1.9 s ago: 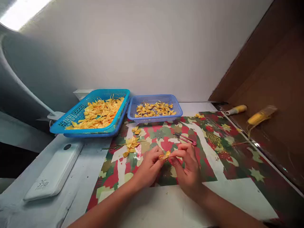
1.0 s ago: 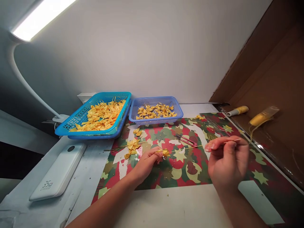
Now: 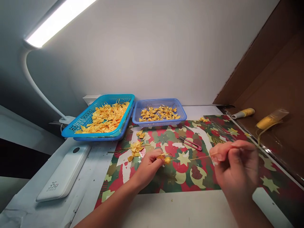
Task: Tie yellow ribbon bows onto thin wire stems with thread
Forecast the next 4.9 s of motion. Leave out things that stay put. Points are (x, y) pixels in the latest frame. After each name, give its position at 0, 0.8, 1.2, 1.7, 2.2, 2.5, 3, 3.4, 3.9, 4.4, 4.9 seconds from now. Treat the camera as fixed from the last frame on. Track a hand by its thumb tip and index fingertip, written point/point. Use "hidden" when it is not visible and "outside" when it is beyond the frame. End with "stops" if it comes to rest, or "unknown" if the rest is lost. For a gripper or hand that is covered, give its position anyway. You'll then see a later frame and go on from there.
yellow ribbon bow: (166, 159) (170, 159) (169, 159) (169, 158) (169, 158) (170, 158) (170, 158) (170, 157) (170, 157) (171, 157) (171, 154)
left hand: (164, 161)/(157, 166) (174, 166)/(167, 161) (171, 162)/(166, 160) (168, 162)/(167, 159) (170, 162)/(166, 160) (171, 161)/(164, 159) (171, 159)/(165, 160) (172, 159)/(165, 162) (172, 159)/(165, 162) (172, 160)/(167, 164) (170, 158)/(168, 160)
right hand: (231, 148)/(235, 148) (176, 163)/(176, 170) (176, 166)/(177, 173) (176, 165)/(178, 173) (175, 165)/(178, 172) (174, 165)/(176, 172) (174, 164)/(176, 171) (175, 163)/(177, 171) (175, 163)/(176, 170) (173, 162)/(175, 170) (172, 162)/(171, 166)

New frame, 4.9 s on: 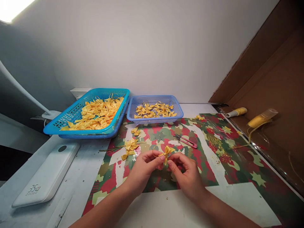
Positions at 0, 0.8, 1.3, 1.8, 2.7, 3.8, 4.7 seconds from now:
yellow ribbon bow: (168, 153) (165, 153) (161, 149) (165, 160) (164, 155) (165, 163) (164, 155)
needle with yellow thread: hidden hidden (180, 155) (178, 156) (175, 158) (192, 152) (169, 127)
left hand: (167, 156)/(164, 159) (165, 158)/(159, 161) (160, 152)/(156, 158) (164, 162)/(164, 166) (164, 159)/(159, 163) (162, 164)/(158, 166) (161, 155)/(154, 157)
right hand: (169, 161)/(167, 164) (170, 159)/(166, 149) (189, 158)/(186, 158) (171, 158)/(166, 161) (188, 157)/(185, 161) (209, 146)/(207, 144) (177, 113)/(173, 114)

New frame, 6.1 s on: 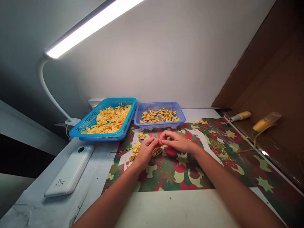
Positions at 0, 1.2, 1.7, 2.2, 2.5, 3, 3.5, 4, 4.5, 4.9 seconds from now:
needle with yellow thread: (159, 140) (160, 141) (161, 138) (162, 136) (164, 134) (166, 130) (167, 130) (172, 128) (163, 139) hidden
left hand: (160, 139)/(161, 146) (157, 140)/(155, 149) (158, 139)/(160, 148) (160, 143)/(159, 148) (159, 143)/(157, 146) (166, 137)/(167, 137) (161, 140)/(161, 143) (162, 141)/(161, 145) (162, 142)/(161, 144) (161, 142)/(159, 143)
right hand: (162, 142)/(162, 143) (161, 138)/(163, 140) (157, 138)/(159, 141) (164, 133)/(165, 135) (168, 127)/(170, 129) (165, 127)/(166, 128) (168, 124)/(169, 126) (177, 120)/(177, 122) (166, 140)/(165, 141) (162, 140)/(163, 143)

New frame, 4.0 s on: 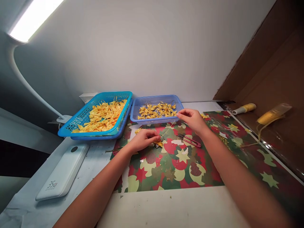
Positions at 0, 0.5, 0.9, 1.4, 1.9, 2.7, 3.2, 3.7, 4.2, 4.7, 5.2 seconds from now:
needle with yellow thread: (171, 124) (162, 135) hidden hidden hidden (160, 136) (160, 136) (160, 136) (161, 136) (159, 135) hidden
left hand: (161, 138)/(160, 141) (160, 138)/(160, 141) (159, 139)/(158, 139) (155, 141)/(157, 143) (161, 137)/(158, 133) (159, 141)/(158, 135) (160, 140)/(160, 134) (158, 140)/(160, 135) (159, 142)/(160, 136) (159, 142)/(157, 137) (159, 142)/(153, 136)
right hand: (177, 114)/(177, 116) (165, 137)/(164, 137) (161, 136)/(162, 139) (162, 134)/(163, 137) (162, 134)/(162, 137) (162, 133)/(163, 136) (161, 133)/(162, 137) (162, 132)/(163, 135) (163, 131)/(164, 134) (165, 135)/(161, 134) (160, 139)/(160, 141)

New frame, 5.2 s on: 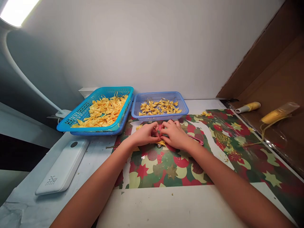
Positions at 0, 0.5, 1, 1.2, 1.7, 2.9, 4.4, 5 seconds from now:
left hand: (161, 139)/(155, 133) (161, 141)/(155, 134) (158, 140)/(158, 140) (159, 140)/(159, 142) (160, 140)/(158, 143) (161, 140)/(158, 144) (159, 141)/(159, 143) (165, 137)/(164, 141)
right hand: (162, 136)/(162, 138) (162, 134)/(162, 137) (162, 135)/(162, 137) (162, 135)/(161, 137) (162, 135)/(162, 137) (163, 134)/(163, 136) (165, 132)/(166, 135) (179, 130)/(179, 131)

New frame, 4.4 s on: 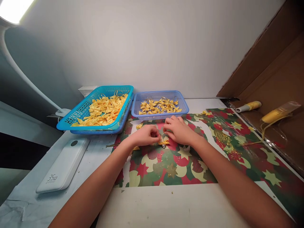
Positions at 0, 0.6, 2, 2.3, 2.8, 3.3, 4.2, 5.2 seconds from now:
yellow ribbon bow: (164, 142) (165, 141) (162, 140) (162, 140) (163, 139) (162, 141) (165, 147) (165, 148)
pink thread snips: hidden hidden (169, 139) (169, 139) (190, 134) (194, 135) stops
left hand: (159, 140)/(159, 142) (165, 136)/(164, 140) (164, 132)/(161, 138) (164, 132)/(161, 138) (158, 131)/(154, 137) (162, 139)/(160, 150) (163, 150)/(158, 158) (162, 151)/(158, 159)
right hand: (165, 131)/(166, 134) (179, 129)/(179, 130) (170, 134)/(176, 141) (171, 134)/(176, 141) (192, 135)/(197, 138) (168, 140)/(165, 144) (169, 149)/(168, 152) (170, 148)/(171, 155)

